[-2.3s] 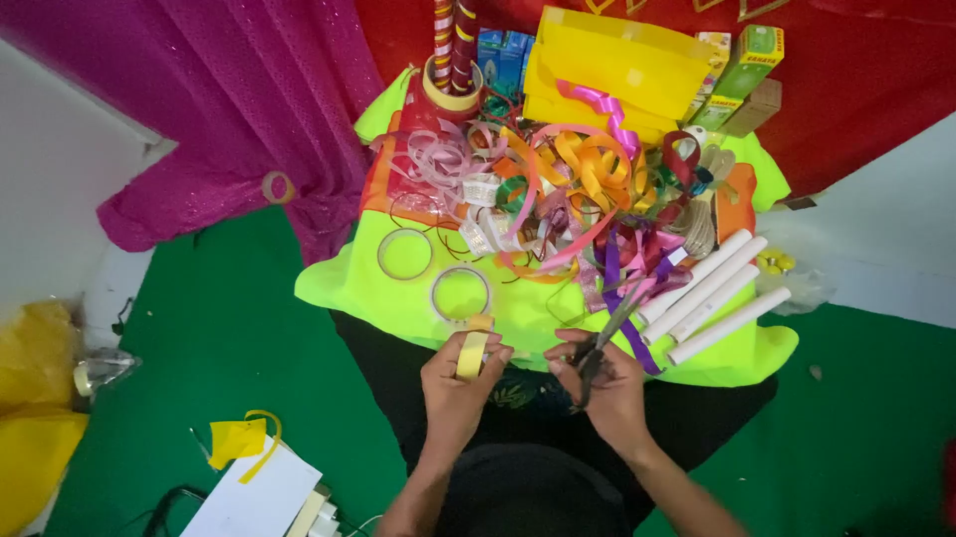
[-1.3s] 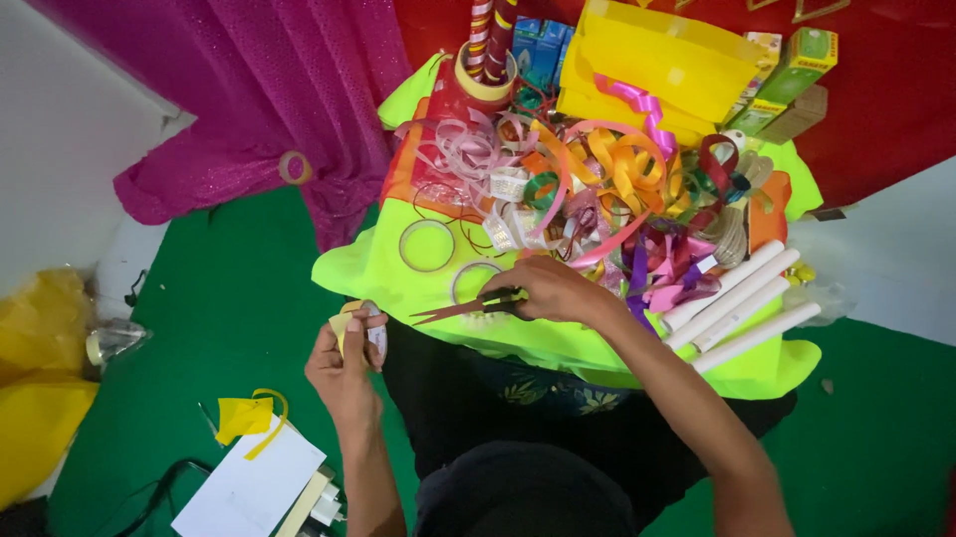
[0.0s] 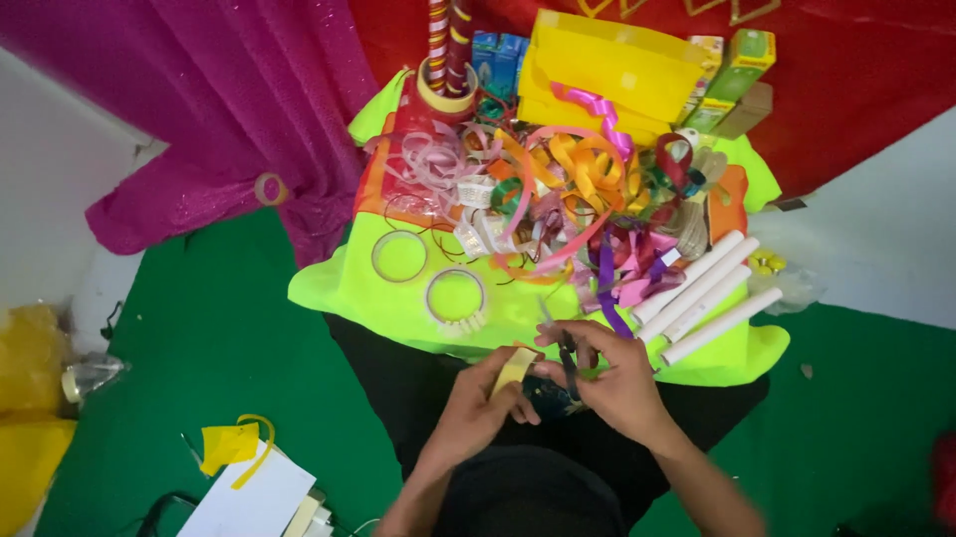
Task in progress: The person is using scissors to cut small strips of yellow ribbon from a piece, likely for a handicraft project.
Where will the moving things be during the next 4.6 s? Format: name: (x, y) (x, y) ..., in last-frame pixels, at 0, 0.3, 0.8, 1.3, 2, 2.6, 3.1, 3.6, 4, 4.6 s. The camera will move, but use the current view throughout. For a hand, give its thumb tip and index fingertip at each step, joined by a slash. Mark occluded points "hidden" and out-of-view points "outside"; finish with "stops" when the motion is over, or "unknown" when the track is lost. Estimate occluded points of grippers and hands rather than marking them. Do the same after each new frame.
black-handled scissors: (563, 351) (569, 362) (593, 352) (591, 400) (587, 399) (587, 402) (590, 398) (592, 402) (588, 406) (598, 352)
yellow tape roll: (512, 373) (538, 381) (543, 384) (525, 376) (520, 374) (521, 377) (519, 378) (501, 360) (504, 364) (484, 369)
left hand: (512, 392)/(531, 351) (545, 389)/(562, 360) (561, 379)/(571, 391) (540, 368)/(554, 373) (539, 368)/(553, 375) (540, 370)/(554, 377) (535, 372)/(547, 382) (534, 373)/(530, 349) (534, 374)/(533, 354) (517, 364)/(510, 353)
right hand: (545, 372)/(547, 327) (562, 376)/(558, 341) (574, 384)/(577, 336) (598, 462)/(591, 415) (590, 451)/(579, 413) (591, 451)/(583, 418) (592, 443)/(581, 408) (622, 443)/(597, 395) (621, 439)/(595, 394) (551, 376)/(560, 337)

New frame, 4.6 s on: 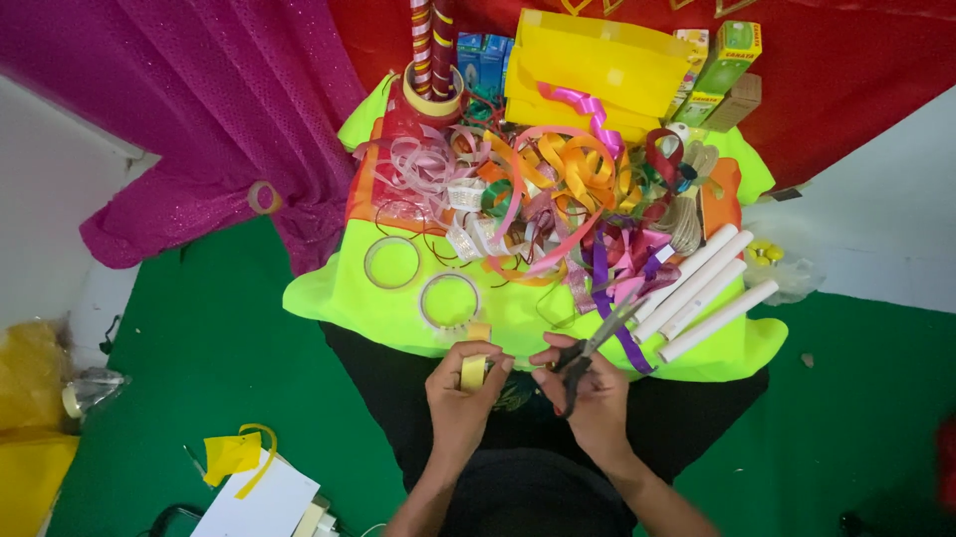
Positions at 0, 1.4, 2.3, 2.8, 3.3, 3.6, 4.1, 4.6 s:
black-handled scissors: (587, 349) (440, 322) (410, 274) (448, 259) (502, 288) (523, 300) (552, 375) (581, 378)
yellow tape roll: (474, 371) (316, 360) (311, 362) (340, 367) (365, 368) (376, 373) (516, 407) (521, 400)
left hand: (507, 365)/(499, 354) (301, 351)/(309, 342) (299, 353)/(308, 342) (343, 370)/(341, 336) (366, 372)/(369, 330) (376, 371)/(382, 336) (521, 409)/(534, 372) (535, 402)/(552, 382)
right hand: (542, 376)/(549, 336) (486, 312)/(452, 311) (451, 285)/(431, 272) (473, 287)/(475, 272) (494, 322)/(496, 300) (512, 330)/(517, 308) (537, 392)/(540, 353) (548, 398)/(551, 372)

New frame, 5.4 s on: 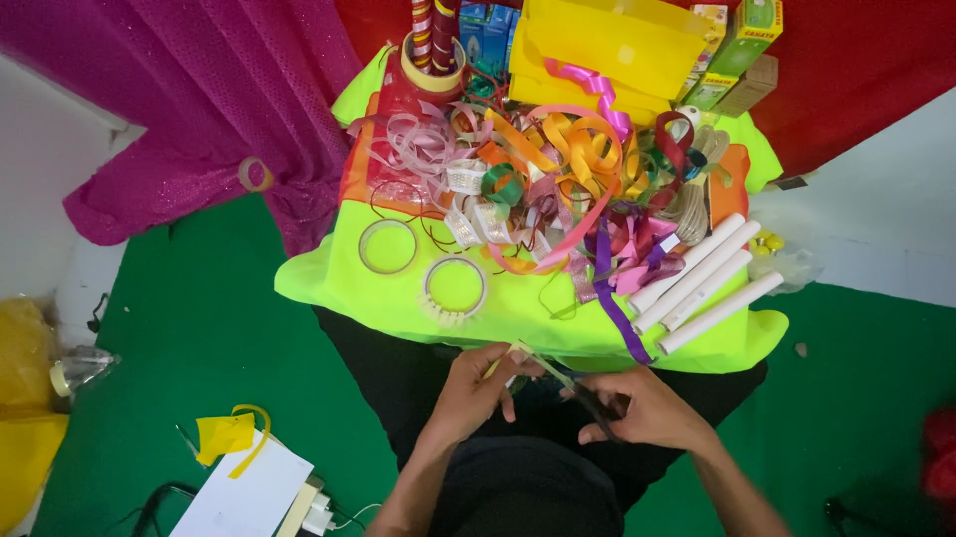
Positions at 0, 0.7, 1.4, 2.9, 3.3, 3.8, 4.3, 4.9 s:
black-handled scissors: (574, 388) (571, 385) (571, 383) (556, 324) (525, 319) (434, 300) (429, 306) (530, 316)
yellow tape roll: (502, 365) (500, 367) (499, 369) (450, 355) (428, 351) (321, 346) (323, 350) (429, 367)
left hand: (519, 355)/(532, 352) (519, 359)/(534, 363) (517, 362)/(531, 371) (482, 348)/(474, 340) (451, 343)/(451, 330) (318, 329)/(324, 319) (318, 332)/(326, 322) (426, 363)/(445, 331)
right hand: (580, 442)/(569, 403) (576, 435)/(598, 417) (578, 431)/(579, 410) (512, 356)/(517, 319) (496, 345)/(493, 314) (486, 301)/(448, 294) (476, 308)/(442, 300) (523, 366)/(520, 327)

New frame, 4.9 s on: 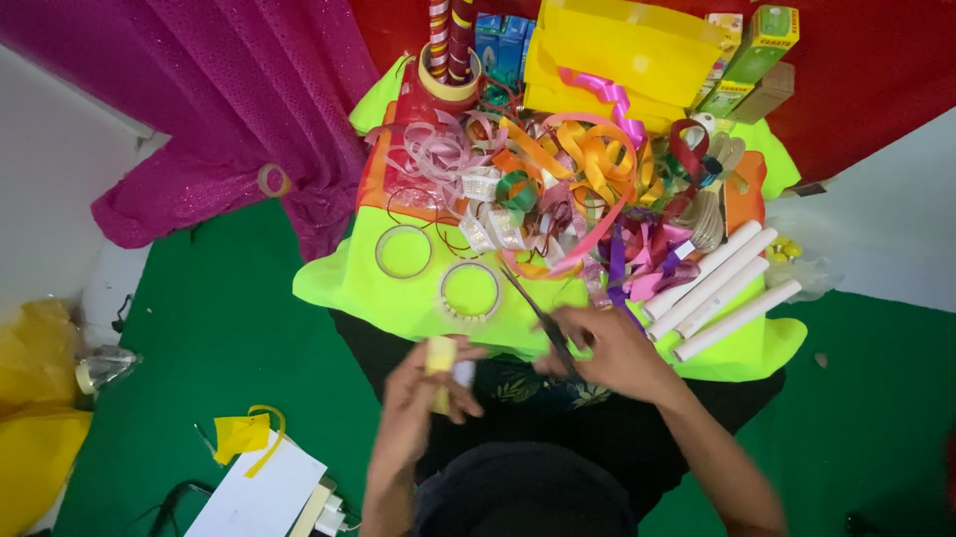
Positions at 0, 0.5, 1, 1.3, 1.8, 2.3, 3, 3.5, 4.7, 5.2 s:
black-handled scissors: (547, 322) (598, 387) (597, 385) (595, 383) (593, 384) (594, 386) (595, 388) (595, 388) (580, 397) (576, 326)
yellow tape roll: (445, 371) (524, 381) (529, 383) (528, 383) (530, 383) (529, 383) (528, 380) (521, 377) (489, 353) (472, 357)
left hand: (443, 367)/(461, 336) (527, 381)/(544, 346) (535, 381)/(555, 356) (535, 380)/(556, 356) (535, 381)/(557, 358) (534, 384)/(556, 360) (530, 387)/(559, 363) (540, 372)/(559, 366) (522, 358)/(519, 330) (508, 353)/(496, 330)
right hand: (540, 372)/(537, 332) (616, 448)/(614, 412) (613, 443)/(612, 412) (612, 443)/(616, 416) (606, 440)/(607, 413) (606, 439)/(607, 414) (602, 432)/(596, 410) (603, 437)/(595, 410) (603, 444)/(603, 377) (536, 355)/(537, 319)

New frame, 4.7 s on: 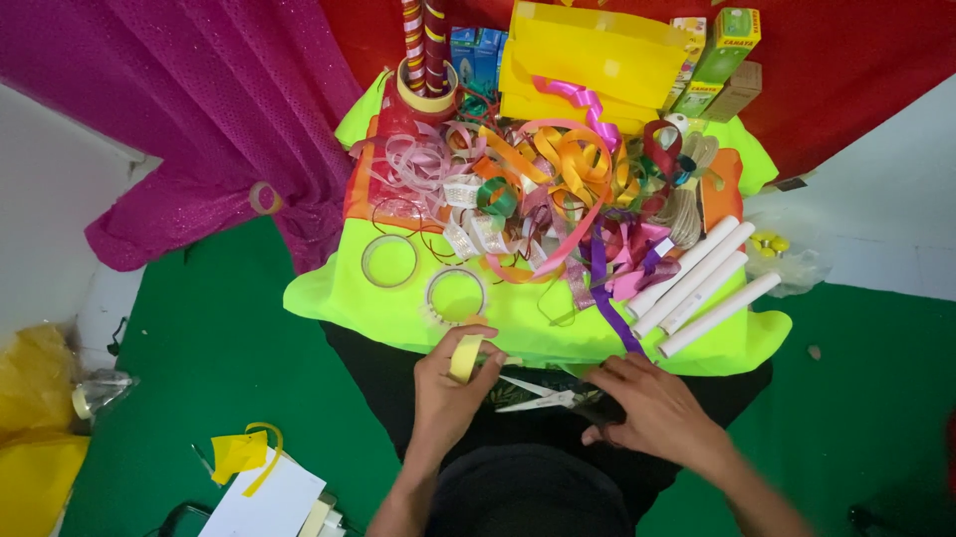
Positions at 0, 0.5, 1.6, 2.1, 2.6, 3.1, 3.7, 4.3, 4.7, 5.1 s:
black-handled scissors: (563, 398) (551, 327) (437, 313) (454, 298) (527, 346) (529, 343) (574, 356) (576, 396) stops
yellow tape roll: (468, 357) (452, 361) (309, 363) (339, 366) (508, 385) (517, 381) (515, 382) (507, 377) stops
left hand: (501, 360)/(496, 333) (486, 356)/(474, 333) (294, 350)/(304, 335) (331, 365)/(335, 332) (508, 397)/(526, 343) (522, 395)/(532, 347) (528, 372)/(538, 381) stops
right hand: (587, 443)/(586, 377) (514, 356)/(514, 321) (484, 310)/(456, 308) (492, 318)/(470, 295) (532, 372)/(531, 339) (537, 374)/(529, 344) (570, 408)/(573, 367) (589, 453)/(579, 416) stops

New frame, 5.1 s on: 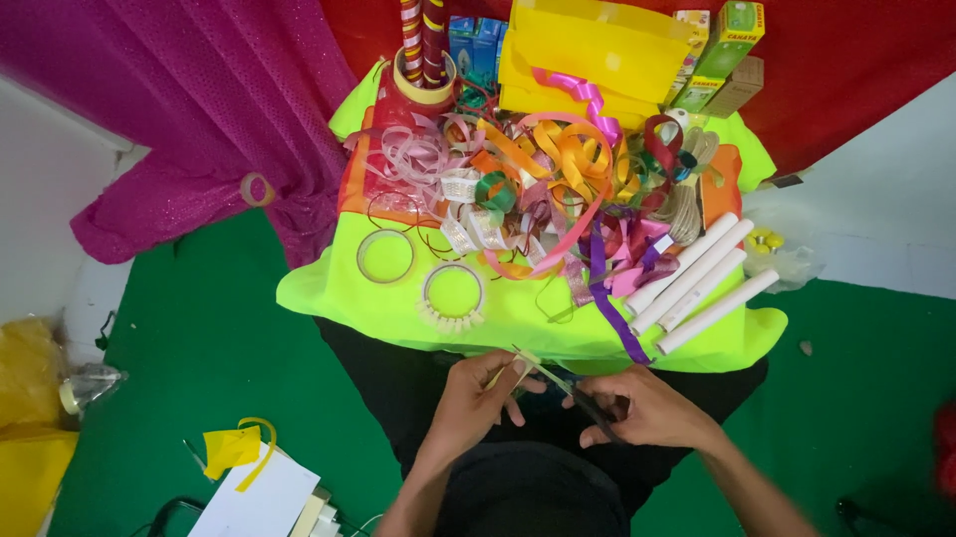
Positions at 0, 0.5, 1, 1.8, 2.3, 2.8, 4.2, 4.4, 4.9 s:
black-handled scissors: (572, 391) (572, 391) (576, 384) (570, 401) (584, 334) (524, 324) (476, 276) (532, 301) (617, 369)
yellow tape roll: (502, 373) (501, 373) (497, 370) (481, 359) (462, 357) (411, 353) (352, 362) (435, 370) (543, 394)
left hand: (520, 366)/(532, 371) (520, 368)/(532, 372) (511, 364)/(524, 368) (511, 369)/(505, 350) (494, 355)/(482, 338) (428, 347)/(424, 331) (354, 368)/(355, 332) (435, 384)/(444, 337) (543, 406)/(566, 363)
right hand: (584, 448)/(570, 411) (582, 445)/(574, 414) (585, 432)/(582, 403) (594, 441)/(584, 386) (540, 365)/(544, 333) (510, 347)/(500, 312) (493, 304)/(481, 277) (525, 340)/(523, 308) (589, 392)/(592, 358)

